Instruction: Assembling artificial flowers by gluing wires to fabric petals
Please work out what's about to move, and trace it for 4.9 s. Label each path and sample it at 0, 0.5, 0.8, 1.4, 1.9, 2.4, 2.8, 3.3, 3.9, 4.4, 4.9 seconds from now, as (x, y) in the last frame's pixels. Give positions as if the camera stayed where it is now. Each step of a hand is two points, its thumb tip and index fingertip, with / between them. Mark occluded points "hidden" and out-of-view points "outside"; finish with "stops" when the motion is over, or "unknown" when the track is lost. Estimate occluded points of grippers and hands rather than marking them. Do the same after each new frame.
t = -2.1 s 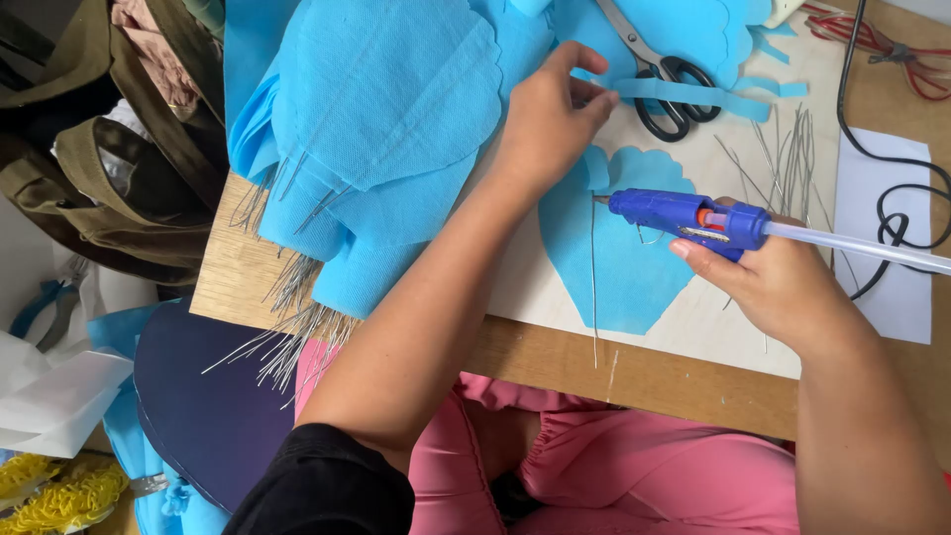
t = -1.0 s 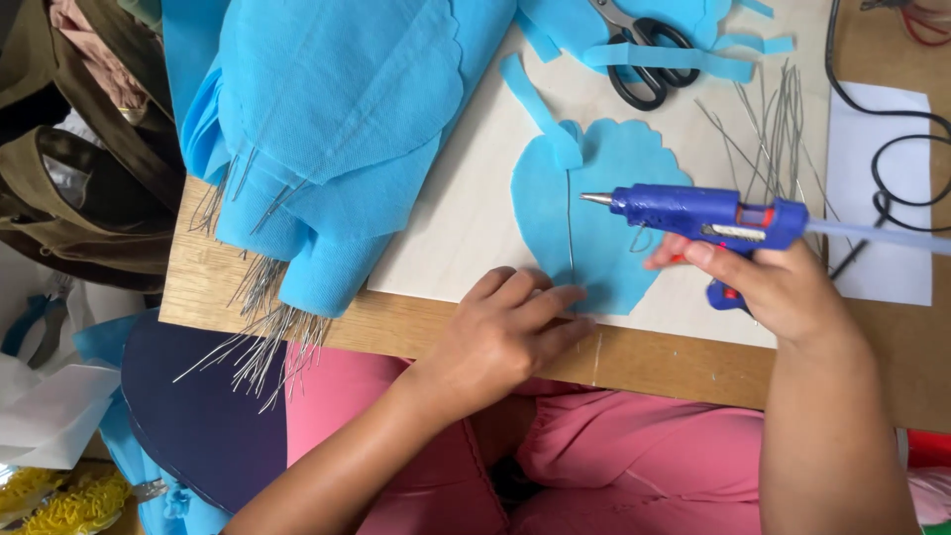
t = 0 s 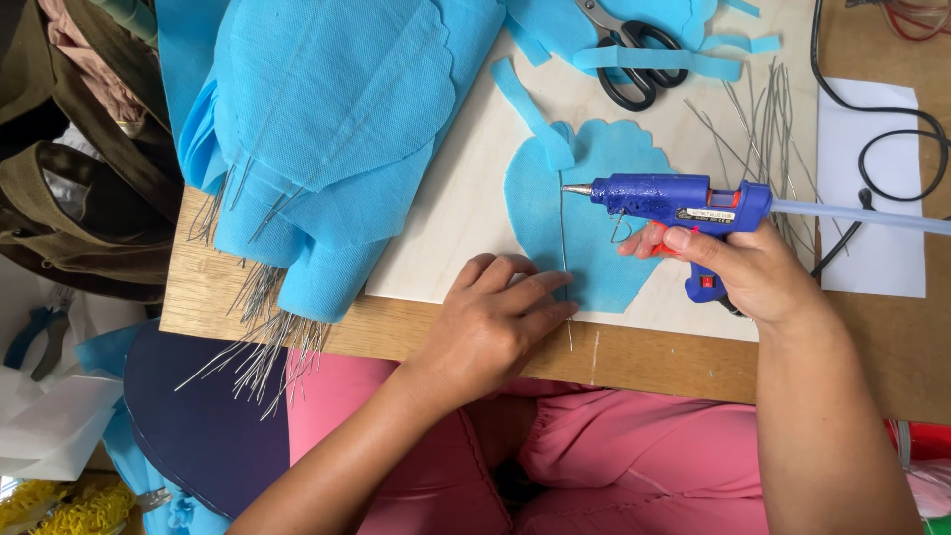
blue hot glue gun: (685, 205) (677, 205) (656, 203) (636, 204) (644, 203) (650, 204) (652, 203) (649, 203) (655, 199) (639, 204) (654, 206)
right hand: (668, 235)/(644, 242) (656, 237)/(638, 242) (644, 234)/(641, 228) (626, 233)/(630, 218) (631, 235)/(640, 217) (637, 234)/(647, 222) (639, 235)/(647, 219) (637, 234)/(647, 226) (641, 230)/(653, 215) (629, 235)/(639, 229) (641, 237)/(651, 222)

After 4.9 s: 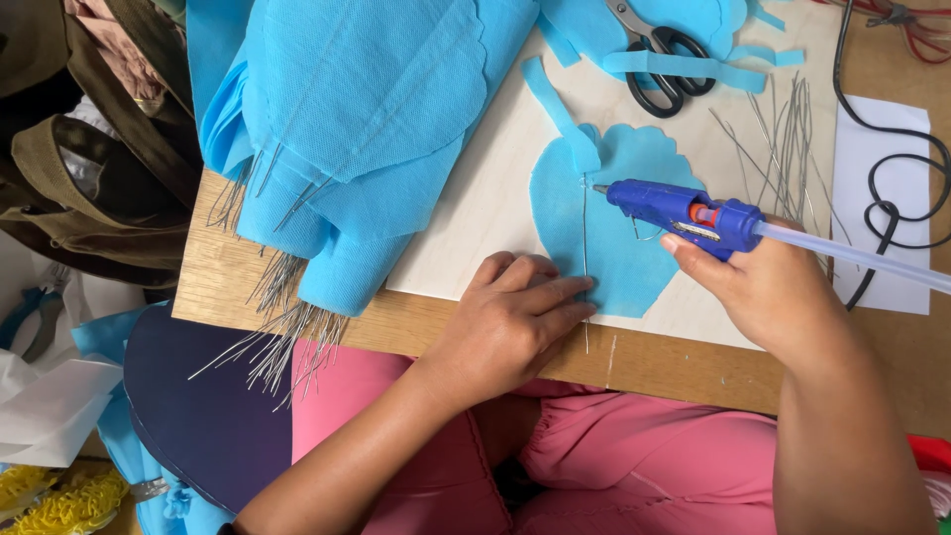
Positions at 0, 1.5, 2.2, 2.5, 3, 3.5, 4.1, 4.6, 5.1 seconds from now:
blue hot glue gun: (684, 213) (673, 223) (684, 229) (673, 231) (690, 231) (679, 234) (662, 278) (789, 248) (887, 270)
left hand: (579, 322)/(593, 302) (579, 325)/(595, 305) (580, 323)/(594, 303) (579, 323)/(594, 303) (580, 321)/(595, 301) (579, 322)/(596, 302) (580, 321)/(594, 301) (589, 324)/(609, 300) (601, 322)/(622, 302)
right hand: (670, 243)/(678, 228) (659, 254)/(664, 249) (669, 261)/(674, 248) (661, 262)/(663, 258) (678, 263)/(683, 254) (670, 266)/(671, 261) (673, 310)/(691, 285) (844, 220)/(841, 218) (946, 302)/(916, 263)

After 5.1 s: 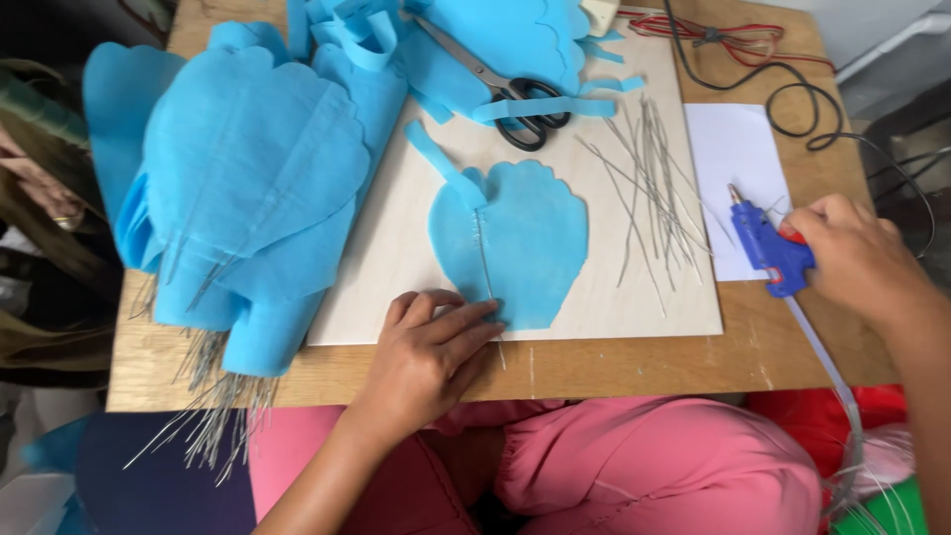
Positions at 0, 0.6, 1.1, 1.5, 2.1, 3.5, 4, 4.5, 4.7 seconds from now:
narrow blue fabric strip: (446, 165) (446, 165) (482, 172) (482, 227) (463, 247) (451, 247) (457, 258) (447, 264) (447, 264)
left hand: (488, 344)/(499, 322) (469, 354)/(481, 333) (461, 347)/(473, 329) (459, 345)/(474, 325) (455, 342)/(467, 321) (427, 315)/(450, 290) (448, 227)/(473, 201) (441, 235)/(465, 192) (432, 230)/(460, 187)
right hand: (818, 265)/(786, 236) (455, 177)/(471, 174) (451, 211)/(457, 140) (475, 239)/(500, 164) (468, 256)/(489, 207) (472, 277)/(482, 214) (478, 272)/(484, 215) (524, 253)/(515, 202) (499, 246)/(485, 181)

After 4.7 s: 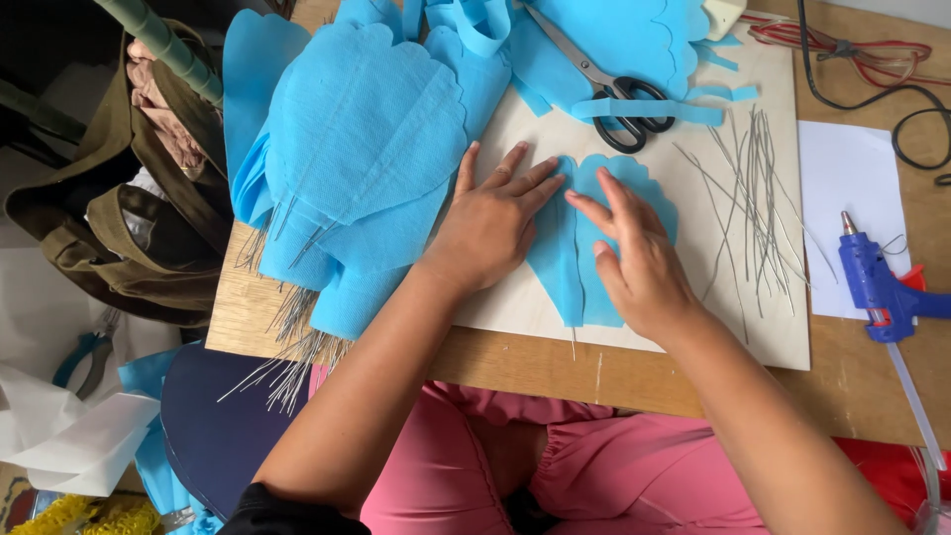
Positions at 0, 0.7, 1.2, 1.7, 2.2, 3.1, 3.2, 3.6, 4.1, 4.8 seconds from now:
left hand: (527, 219)/(561, 179) (540, 231)/(573, 186) (539, 229)/(569, 186) (536, 230)/(569, 182) (521, 219)/(545, 170) (528, 227)/(559, 187) (530, 224)/(559, 186) (539, 230)/(547, 173) (536, 230)/(544, 172) (550, 237)/(578, 198)
right hand: (597, 243)/(598, 175) (591, 263)/(586, 200) (560, 301)/(551, 261) (582, 306)/(589, 233) (556, 254)/(591, 170) (545, 305)/(585, 215) (546, 298)/(581, 209) (533, 235)/(573, 151) (534, 216)/(570, 134) (670, 340)/(692, 275)

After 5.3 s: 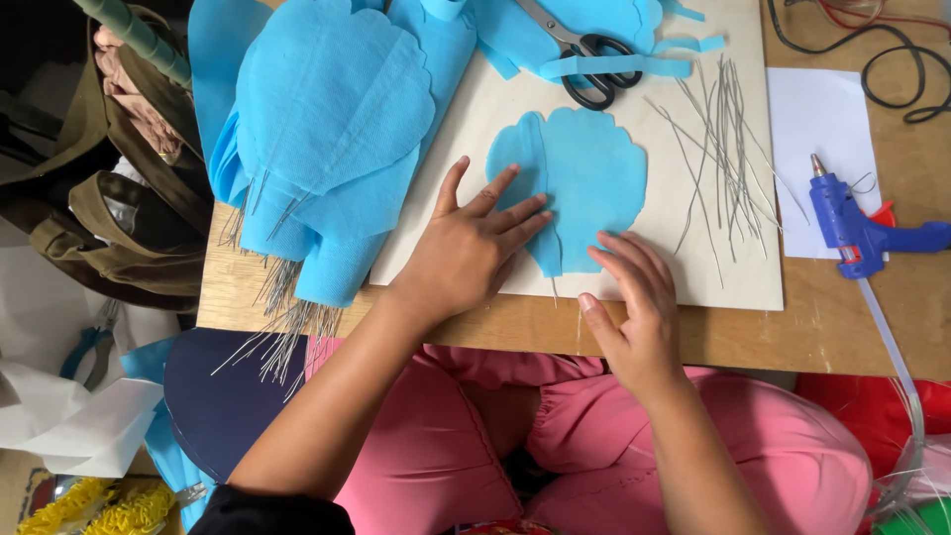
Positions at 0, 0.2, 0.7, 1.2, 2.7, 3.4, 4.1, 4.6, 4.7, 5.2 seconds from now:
blue hot glue gun: (846, 224) (846, 224) (846, 224) (846, 224) (846, 224) (846, 224) (854, 227) (882, 156) (801, 189) (617, 187)
narrow blue fabric strip: (541, 190) (541, 190) (541, 190) (541, 190) (539, 195) (535, 167) stops
left hand: (513, 253)/(548, 216) (512, 252)/(545, 216) (518, 251)/(549, 212) (507, 220)/(536, 181) (516, 184)/(521, 192) (527, 184)/(526, 178) (535, 173)/(541, 157) (531, 171)/(536, 154) (526, 175)/(537, 154) (511, 184)/(533, 158)
right hand: (579, 291)/(591, 247) (577, 294)/(584, 253) (586, 293)/(594, 258) (574, 295)/(590, 260) (544, 273)/(554, 261) (563, 155)/(559, 144) (893, 260)/(873, 211) (873, 244)/(838, 207) (766, 241)/(766, 179) (599, 221)/(638, 221)

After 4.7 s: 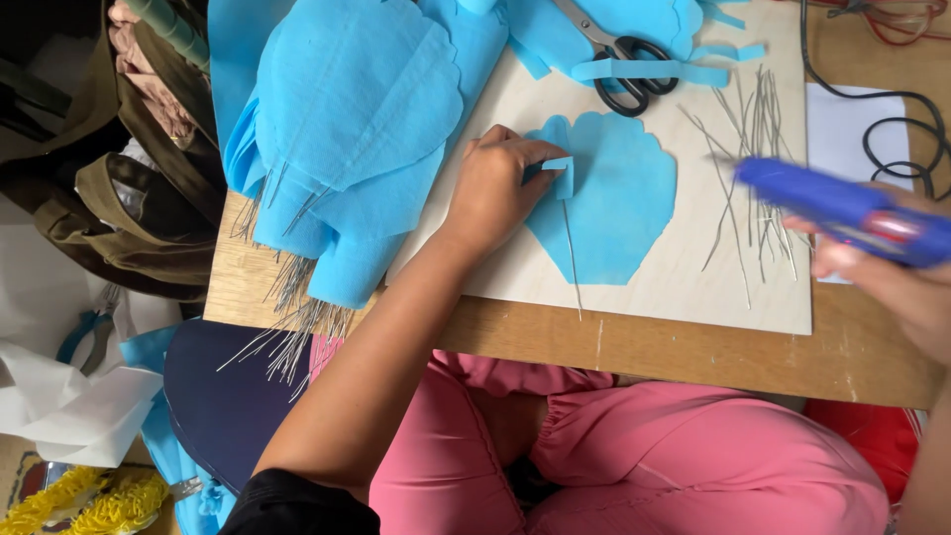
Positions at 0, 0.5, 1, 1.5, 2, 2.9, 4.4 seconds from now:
blue hot glue gun: (847, 208) (653, 196) (642, 191) (642, 191) (648, 193) (650, 190) (641, 203)
left hand: (553, 178)/(567, 156) (537, 187)/(563, 160) stops
right hand: (805, 261)/(808, 195) (632, 231)/(675, 234) (624, 223)/(665, 223) (623, 222)/(668, 223) (630, 225)/(665, 226) (629, 220)/(672, 223) (625, 236)/(672, 238)

